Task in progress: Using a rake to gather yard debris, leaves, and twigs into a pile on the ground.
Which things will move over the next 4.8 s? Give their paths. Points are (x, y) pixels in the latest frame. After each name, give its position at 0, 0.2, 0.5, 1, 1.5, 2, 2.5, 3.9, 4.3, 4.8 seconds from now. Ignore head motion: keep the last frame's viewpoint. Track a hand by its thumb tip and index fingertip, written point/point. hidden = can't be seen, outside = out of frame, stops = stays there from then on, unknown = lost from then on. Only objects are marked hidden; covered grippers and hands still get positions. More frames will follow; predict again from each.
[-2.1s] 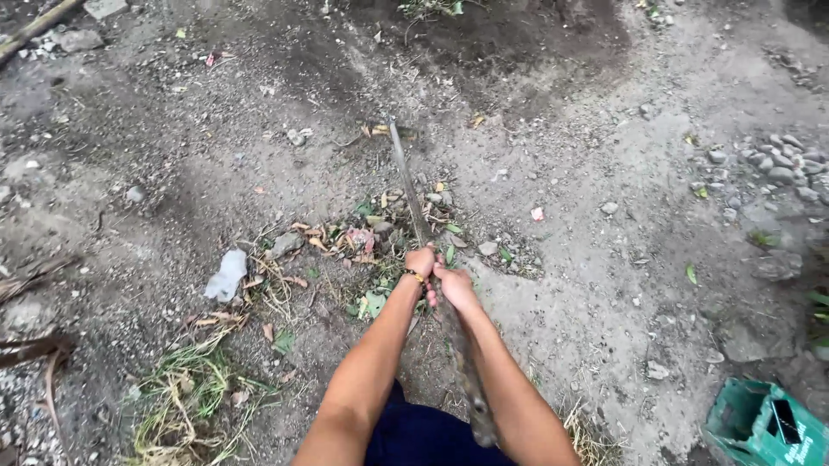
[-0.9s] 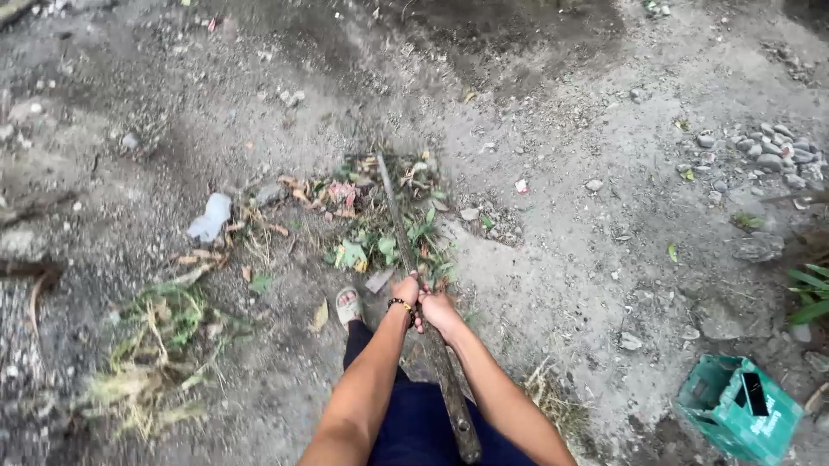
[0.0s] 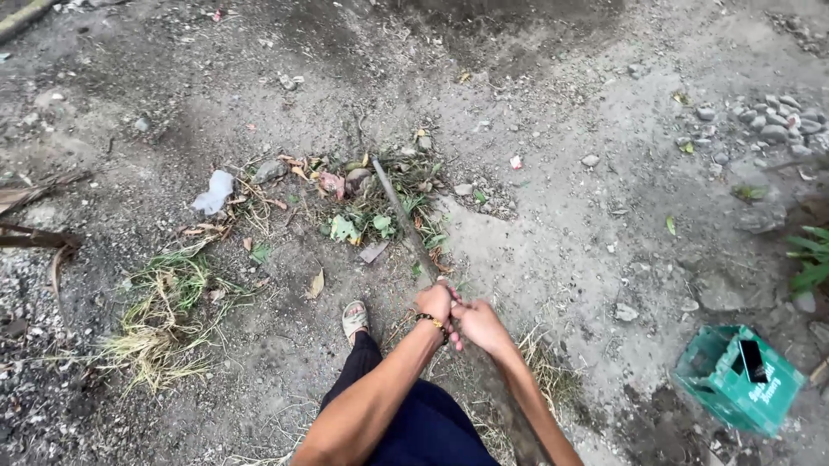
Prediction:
wooden-handled metal rake: (420, 251) (408, 234) (377, 186) (294, 142) (313, 185) (374, 246) (410, 279) (250, 207) (242, 221) (300, 268)
white plastic bag: (215, 193) (215, 193) (215, 193) (215, 193) (215, 193) (215, 193) (215, 193) (215, 193) (215, 193) (176, 217)
bunch of leaves and twigs: (381, 205) (366, 198) (368, 191) (368, 191) (368, 191) (376, 203) (384, 213) (370, 200) stops
left hand: (451, 286)/(460, 295) (438, 264)/(447, 274) (407, 213)/(416, 223) (322, 158)/(328, 173) (341, 201)/(345, 216) (407, 266)/(408, 280) (432, 296)/(451, 306) (287, 225)/(285, 234) (287, 238)/(290, 250) (341, 266)/(350, 278)
right hand: (452, 310)/(449, 324) (440, 288)/(439, 304) (406, 241)/(405, 253) (315, 191)/(322, 201) (342, 222)/(342, 239) (408, 290)/(405, 306) (458, 336)/(460, 346) (285, 240)/(289, 243) (272, 265)/(276, 269) (348, 326)/(349, 324)

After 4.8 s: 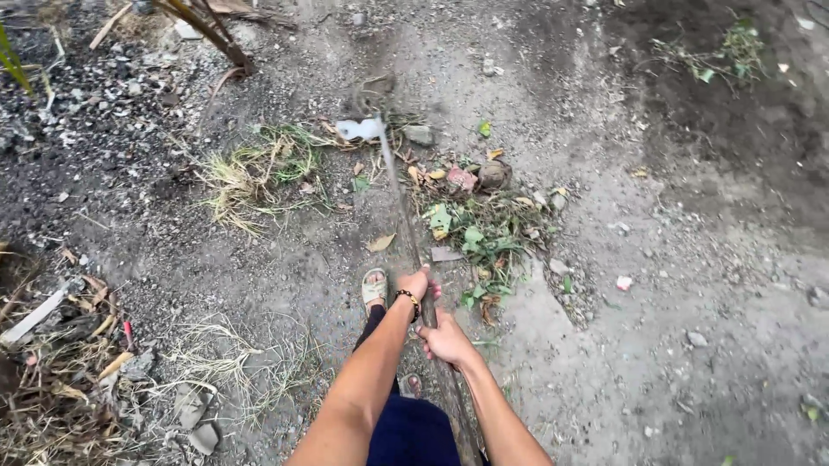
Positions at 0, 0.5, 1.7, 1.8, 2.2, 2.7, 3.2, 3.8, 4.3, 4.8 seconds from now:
wooden-handled metal rake: (412, 243) (417, 295) (307, 166) (309, 161) (309, 137) (395, 166) (450, 197) (467, 181) (402, 162) (340, 196)
white plastic bag: (360, 129) (355, 169) (228, 91) (231, 102) (226, 109) (260, 138) (293, 164) (293, 165) (275, 164) (275, 164)
clump of dry grass: (259, 172) (259, 172) (259, 172) (259, 172) (259, 172) (261, 182) (282, 190) (295, 197) (287, 201) (287, 201)
left hand: (440, 266)/(437, 279) (443, 310)/(446, 335) (336, 181)/(348, 201) (338, 186)/(348, 207) (341, 160)/(366, 171) (422, 179)/(424, 200) (481, 218)/(509, 222) (505, 198)/(533, 206) (437, 170)/(461, 171) (385, 188)/(392, 208)
right hand: (418, 328)/(419, 326) (441, 407)/(440, 403) (346, 222)/(347, 226) (352, 224)/(352, 228) (362, 175)/(360, 189) (455, 191)/(462, 200) (522, 227)/(533, 242) (553, 213)/(566, 227) (490, 184)/(498, 199) (410, 208)/(418, 219)

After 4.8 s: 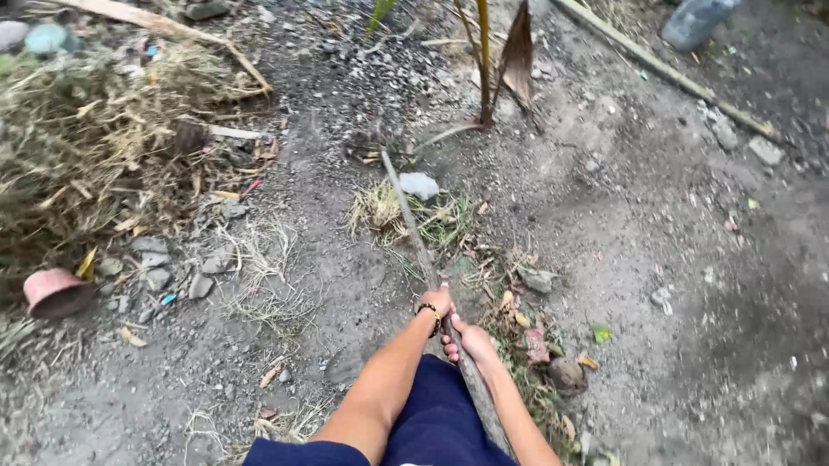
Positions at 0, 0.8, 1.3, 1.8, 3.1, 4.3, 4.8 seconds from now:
wooden-handled metal rake: (422, 254) (450, 326) (491, 407) (508, 443) (492, 327) (468, 391) (515, 341)
white plastic bag: (417, 185) (417, 185) (451, 225) (455, 244) (453, 227) (445, 259) (440, 244)
clump of dry grass: (402, 214) (402, 214) (427, 251) (433, 273) (408, 254) (400, 266) (392, 254)
left hand: (456, 283)/(448, 301) (480, 356)/(484, 385) (506, 437)/outside outside (486, 365)/(480, 374) (458, 453)/outside (504, 361)/(516, 387)
right hand: (451, 315)/(447, 328) (486, 400)/(479, 423) outside outside (496, 398)/(484, 413) outside (510, 461)/outside

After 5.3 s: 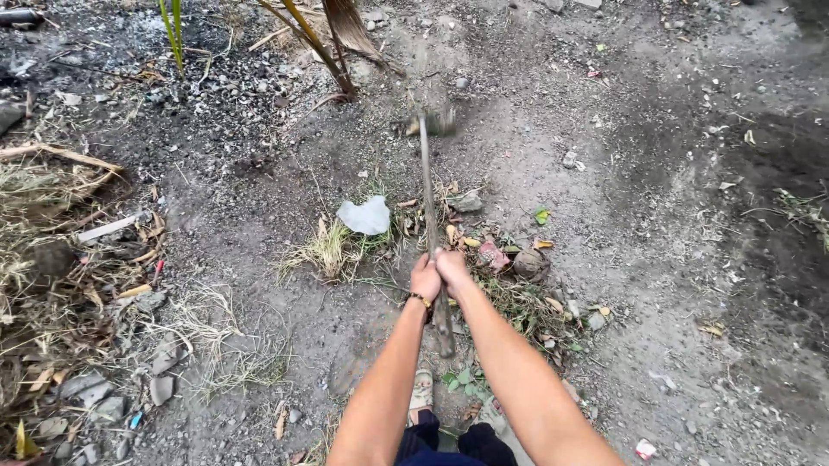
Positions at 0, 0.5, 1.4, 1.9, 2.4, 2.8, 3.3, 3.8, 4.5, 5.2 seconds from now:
wooden-handled metal rake: (431, 230) (435, 259) (338, 294) (299, 286) (394, 219) (445, 218) (421, 216) (327, 193) (349, 188) (453, 286)
bunch of leaves and twigs: (509, 304) (509, 304) (509, 304) (509, 304) (509, 304) (509, 304) (462, 242) (403, 225) (405, 222) (477, 260)
round brown coconut shell: (530, 264) (530, 264) (530, 264) (530, 264) (530, 264) (530, 264) (530, 264) (413, 190) (411, 189) (551, 215)
left hand: (439, 257)/(434, 253) (441, 316)/(445, 311) (299, 403)/(295, 432) (200, 419)/(192, 422) (306, 290)/(299, 303) (402, 240)/(396, 251) (354, 237)/(352, 247) (230, 201)/(230, 205) (227, 187)/(228, 193) (374, 282)/(372, 289)
right hand: (430, 246)/(422, 265) (436, 299)/(427, 311) (349, 314)/(343, 335) (262, 324)/(250, 332) (378, 237)/(375, 240) (415, 219)/(421, 230) (410, 221)/(406, 231) (314, 197)/(312, 198) (331, 194)/(329, 192) (434, 279)/(427, 284)

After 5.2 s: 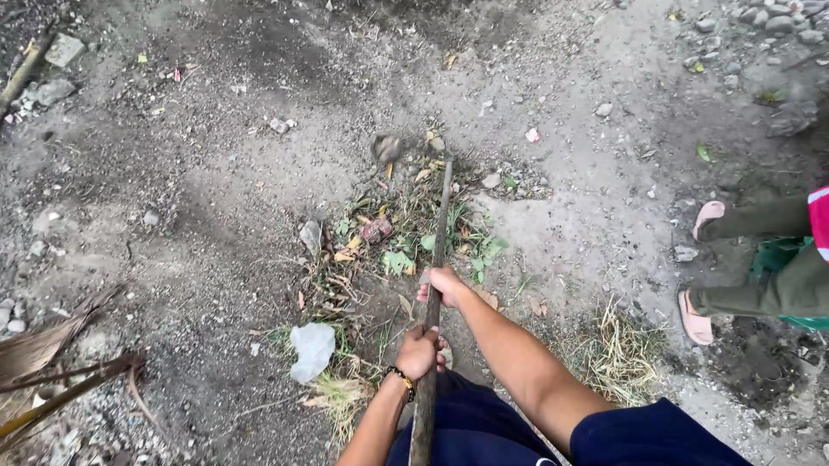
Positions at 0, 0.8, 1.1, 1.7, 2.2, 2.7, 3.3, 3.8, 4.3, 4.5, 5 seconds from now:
wooden-handled metal rake: (439, 252) (396, 353) (381, 407) outside outside (404, 404) (490, 344) (514, 381) (503, 362) (511, 374) (569, 443)
bunch of leaves and twigs: (417, 227) (400, 254) (395, 275) (377, 305) (373, 310) (393, 299) (422, 252) (432, 263) (446, 270) (449, 277) (476, 327)
round brown coconut shell: (387, 149) (354, 161) (325, 191) (376, 45) stops
left hand: (437, 329)/(442, 331) (373, 457)/outside outside outside outside outside (496, 407)/(493, 412) (492, 378)/(496, 394) (506, 389)/(519, 429) (514, 405)/(529, 451) outside
right hand: (423, 270)/(425, 278) (381, 361)/(380, 365) (364, 418)/(363, 422) outside outside (390, 405)/(383, 419) (480, 378)/(478, 384) (520, 464)/(522, 447) outside outside outside

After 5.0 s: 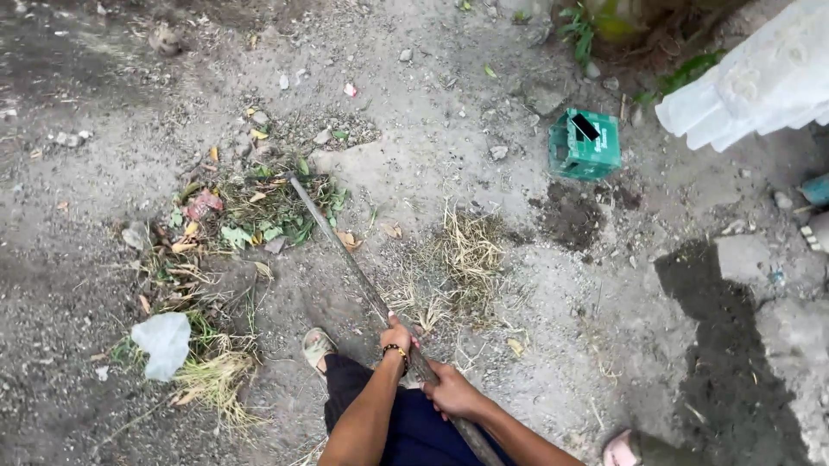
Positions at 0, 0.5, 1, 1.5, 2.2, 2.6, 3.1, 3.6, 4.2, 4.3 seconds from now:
wooden-handled metal rake: (359, 274) (369, 259) (290, 187) (247, 199) (320, 231) (370, 245) (378, 231) (288, 157) (223, 115) (242, 122)
bunch of leaves and twigs: (253, 210) (255, 220) (231, 207) (205, 150) (250, 171) (283, 187) (301, 189) (246, 199) (246, 199) (240, 110)
left hand: (389, 312)/(414, 334) (403, 294)/(426, 307) (320, 209)/(344, 218) (287, 213)/(307, 227) (361, 248)/(386, 256) (425, 260)/(440, 270) (420, 250)/(453, 258) (325, 182)/(350, 182) (257, 133)/(263, 135) (273, 141)/(282, 140)
right hand: (427, 385)/(414, 360) (454, 373)/(438, 357) (371, 279)/(368, 254) (296, 239)/(295, 243) (401, 274)/(392, 262) (478, 292)/(463, 281) (506, 291)/(492, 278) (411, 207)/(402, 194) (291, 132)/(293, 137) (305, 132)/(307, 138)

